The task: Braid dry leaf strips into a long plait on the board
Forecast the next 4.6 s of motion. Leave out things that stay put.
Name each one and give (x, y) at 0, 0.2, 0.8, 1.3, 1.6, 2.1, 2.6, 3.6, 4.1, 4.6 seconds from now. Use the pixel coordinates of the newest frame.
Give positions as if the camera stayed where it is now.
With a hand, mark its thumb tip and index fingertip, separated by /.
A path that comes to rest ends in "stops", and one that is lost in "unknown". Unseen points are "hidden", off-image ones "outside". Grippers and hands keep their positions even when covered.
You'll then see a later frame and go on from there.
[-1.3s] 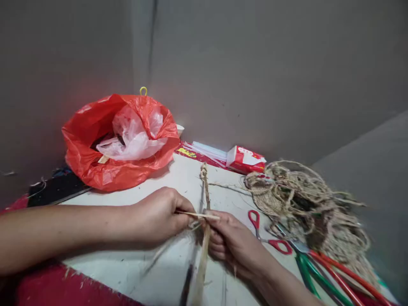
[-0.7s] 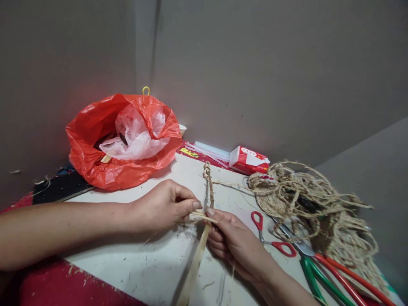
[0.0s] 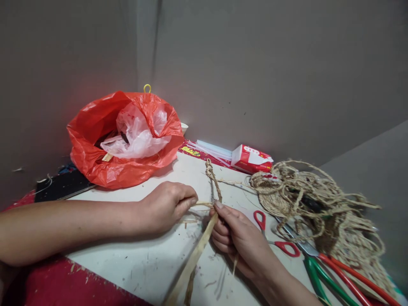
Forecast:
plait of dry leaf strips: (215, 211) (215, 212) (215, 212) (214, 211) (213, 212) (209, 213) (203, 213) (199, 221) (207, 221) (216, 223)
left hand: (192, 202)/(192, 213) (194, 209)/(199, 217) (198, 213)/(199, 219) (198, 201)/(198, 208) (205, 215)/(200, 218) (205, 215)/(197, 220) (203, 218)/(196, 226) (195, 228)/(194, 240) (196, 237)/(198, 229) (212, 252)/(205, 214)
right hand: (214, 201)/(222, 222) (211, 204)/(217, 226) (211, 203)/(220, 226) (209, 207)/(214, 226) (208, 207)/(207, 228) (205, 210)/(218, 235) (200, 211)/(210, 238) (193, 217)/(202, 245) (202, 223)/(212, 247) (207, 223)/(206, 235)

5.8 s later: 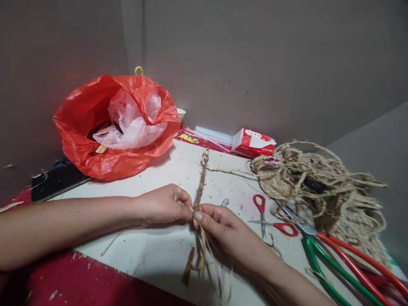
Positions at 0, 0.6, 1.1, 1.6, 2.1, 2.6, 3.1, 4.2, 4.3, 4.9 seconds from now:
plait of dry leaf strips: (196, 208) (197, 207) (198, 205) (198, 203) (197, 204) (196, 202) (196, 202) (198, 196) (199, 199) (198, 206)
left hand: (198, 220)/(194, 222) (200, 208)/(192, 215) (208, 203)/(194, 209) (200, 206)/(194, 210) (206, 206)/(195, 209) (201, 204)/(192, 208) (199, 204)/(192, 207) (202, 199)/(192, 203) (201, 199)/(191, 203) (200, 209)/(192, 211)
right hand: (193, 212)/(196, 228) (193, 212)/(197, 225) (201, 205)/(204, 220) (202, 197)/(206, 221) (201, 210)/(202, 218) (226, 205)/(233, 220) (216, 238)/(221, 246) (207, 205)/(200, 201) (195, 219)/(190, 219) (210, 223)/(219, 231)

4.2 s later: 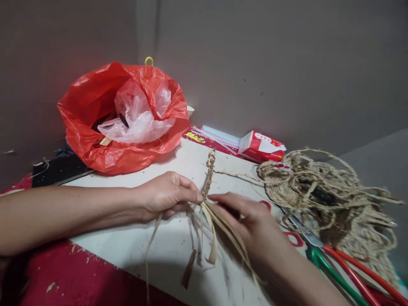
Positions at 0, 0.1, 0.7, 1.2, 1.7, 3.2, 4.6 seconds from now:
plait of dry leaf strips: (203, 198) (204, 201) (202, 207) (201, 208) (201, 210) (206, 211) (199, 208)
left hand: (210, 201)/(199, 205) (208, 202)/(198, 205) (206, 212)/(197, 213) (205, 212)/(199, 215) (203, 213)/(199, 218) (213, 218)/(201, 223) (198, 217)/(197, 223)
right hand: (212, 208)/(205, 203) (199, 221)/(192, 220) (213, 226)/(222, 235) (218, 214)/(221, 224) (221, 221)/(225, 228) (212, 217)/(222, 234) (198, 225)/(197, 237)

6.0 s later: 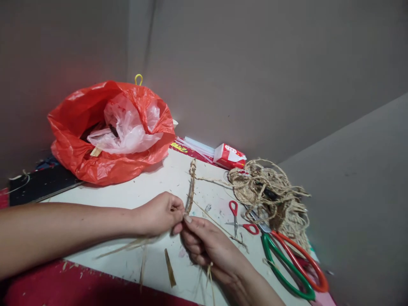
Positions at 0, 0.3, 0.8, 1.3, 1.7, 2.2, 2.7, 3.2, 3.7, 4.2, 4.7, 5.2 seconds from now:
left hand: (188, 216)/(183, 224) (188, 216)/(186, 225) (185, 223)/(185, 232) (183, 243)/(189, 233) (187, 210)/(191, 213) (188, 222)/(184, 237) (183, 226)/(178, 235) (185, 225)/(178, 234) (197, 225)/(188, 235) (185, 228)/(179, 235) (170, 255)/(173, 255) (190, 213)/(191, 212)
right hand: (185, 216)/(186, 232) (191, 214)/(194, 232) (188, 212)/(186, 232) (184, 218)/(189, 238) (190, 217)/(188, 231) (187, 224)/(189, 240) (190, 230)/(189, 245) (182, 240)/(179, 249) (211, 216)/(208, 229) (188, 221)/(199, 242) (185, 222)/(194, 245) (190, 222)/(189, 237)

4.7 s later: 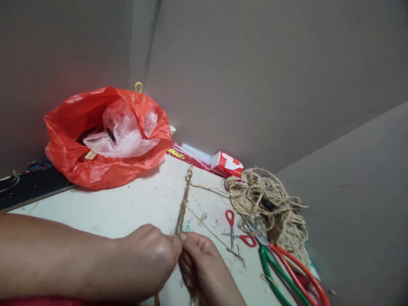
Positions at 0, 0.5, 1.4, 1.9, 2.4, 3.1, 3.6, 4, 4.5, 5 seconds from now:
left hand: (160, 267)/(164, 266) (182, 220)/(184, 219) (179, 237)/(172, 246) (184, 237)/(173, 248) (183, 242)/(176, 251) (184, 239)/(178, 250) (192, 234)/(182, 246) (185, 229)/(172, 245) (189, 230)/(178, 247) (191, 227)/(182, 247)
right hand: (177, 230)/(187, 256) (182, 230)/(181, 247) (180, 239)/(174, 250) (174, 250)/(173, 268) (172, 291)/outside (200, 216)/(199, 222) (192, 238)/(200, 268) (183, 244)/(189, 274) (174, 246)/(184, 270) (188, 229)/(176, 233)

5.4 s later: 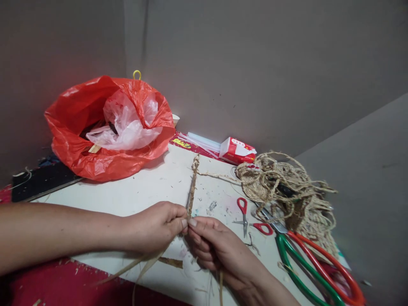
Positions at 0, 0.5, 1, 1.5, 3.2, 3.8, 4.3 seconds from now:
left hand: (190, 225)/(187, 237) (184, 234)/(183, 253) (181, 216)/(186, 214) (185, 227)/(184, 239) (196, 224)/(186, 233) (194, 232)/(182, 239) (181, 238)/(177, 250)
right hand: (190, 216)/(203, 242) (183, 220)/(189, 252) (185, 221)/(184, 239) (184, 224)/(185, 244) (207, 237)/(214, 269) (188, 219)/(196, 246) (184, 219)/(190, 244)

